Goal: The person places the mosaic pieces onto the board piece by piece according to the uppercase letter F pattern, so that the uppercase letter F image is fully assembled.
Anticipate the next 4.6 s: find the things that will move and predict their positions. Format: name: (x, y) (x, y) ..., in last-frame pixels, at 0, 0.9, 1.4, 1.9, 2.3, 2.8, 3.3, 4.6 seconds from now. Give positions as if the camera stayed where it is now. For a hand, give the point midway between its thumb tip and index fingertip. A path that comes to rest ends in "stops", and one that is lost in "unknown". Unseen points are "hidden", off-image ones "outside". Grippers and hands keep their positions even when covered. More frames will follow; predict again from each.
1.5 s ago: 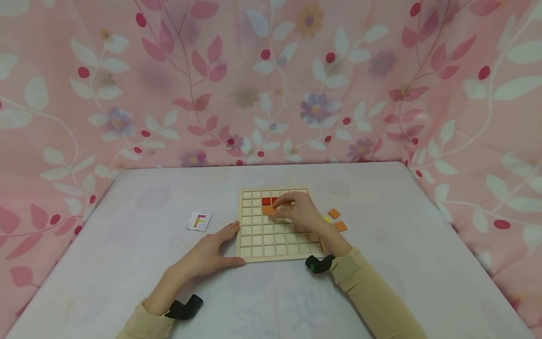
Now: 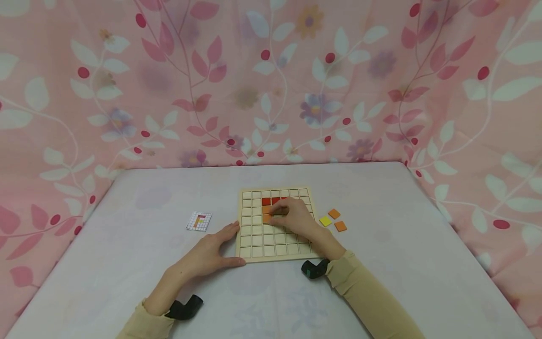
orange square tile: (334, 214) (334, 214) (334, 214) (334, 214) (334, 214) (333, 214) (332, 213) (314, 199)
right hand: (266, 218) (289, 203) (323, 203) (333, 207) (332, 212) (332, 212) (332, 213) (315, 200)

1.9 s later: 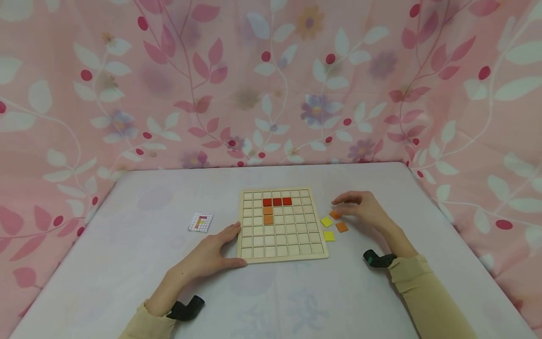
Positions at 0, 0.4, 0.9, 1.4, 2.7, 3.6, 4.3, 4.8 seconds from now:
orange square tile: (335, 215) (335, 215) (334, 214) (333, 214) (315, 200) (281, 208) (272, 223) (269, 227)
right hand: (334, 207) (334, 213) (333, 213) (333, 213) (316, 200) (282, 209) (271, 224) (269, 227)

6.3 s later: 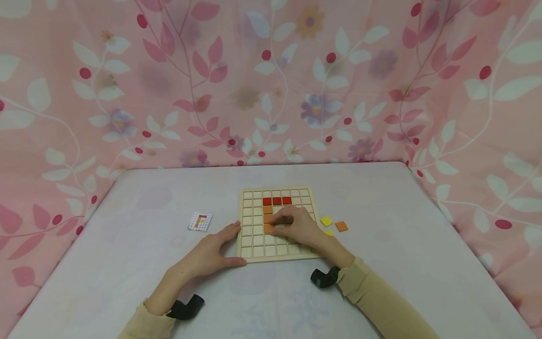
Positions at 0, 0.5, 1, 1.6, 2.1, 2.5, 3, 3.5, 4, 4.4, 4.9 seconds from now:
orange square tile: (342, 226) (342, 226) (342, 226) (342, 226) (342, 226) (342, 226) (341, 225) (340, 220) (339, 219) (338, 214) (322, 211)
right hand: (268, 229) (269, 228) (285, 217) (317, 214) (334, 216) (340, 220) (340, 224) (341, 220) (341, 219) (339, 214) (322, 210)

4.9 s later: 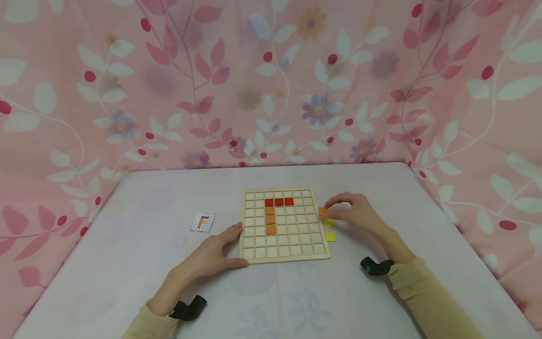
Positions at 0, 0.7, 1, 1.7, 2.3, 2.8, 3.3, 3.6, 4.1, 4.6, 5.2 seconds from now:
orange square tile: (324, 212) (304, 213) (294, 213) (283, 220) (274, 229) (272, 236) (271, 240) stops
right hand: (324, 211) (304, 213) (295, 213) (284, 220) (275, 231) (271, 237) (270, 240) (270, 240) (270, 240) (287, 222) (322, 213)

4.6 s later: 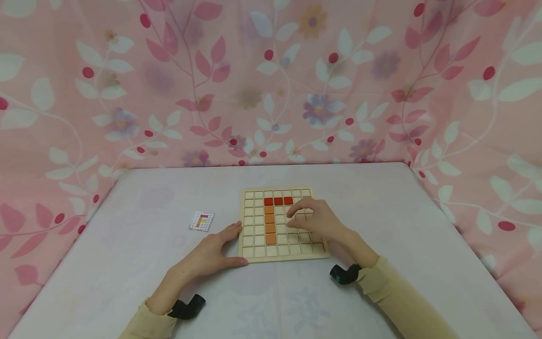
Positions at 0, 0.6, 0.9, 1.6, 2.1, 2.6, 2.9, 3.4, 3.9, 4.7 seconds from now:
yellow square tile: (328, 222) (328, 222) (328, 222) (327, 222) (327, 221) (326, 221) (326, 212) (306, 209) (287, 208) (280, 217)
right hand: (286, 222) (321, 213) (327, 214) (329, 220) (329, 221) (328, 220) (327, 212) (306, 208) (287, 208) (280, 217)

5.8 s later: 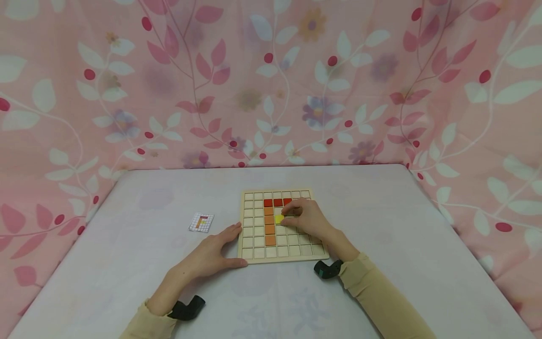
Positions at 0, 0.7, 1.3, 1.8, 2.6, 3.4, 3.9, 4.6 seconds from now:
yellow square tile: (330, 237) (330, 237) (330, 237) (330, 237) (331, 231) (330, 224) (311, 213) (292, 215)
right hand: (279, 219) (293, 207) (329, 221) (329, 231) (329, 231) (332, 224) (312, 213) (293, 216)

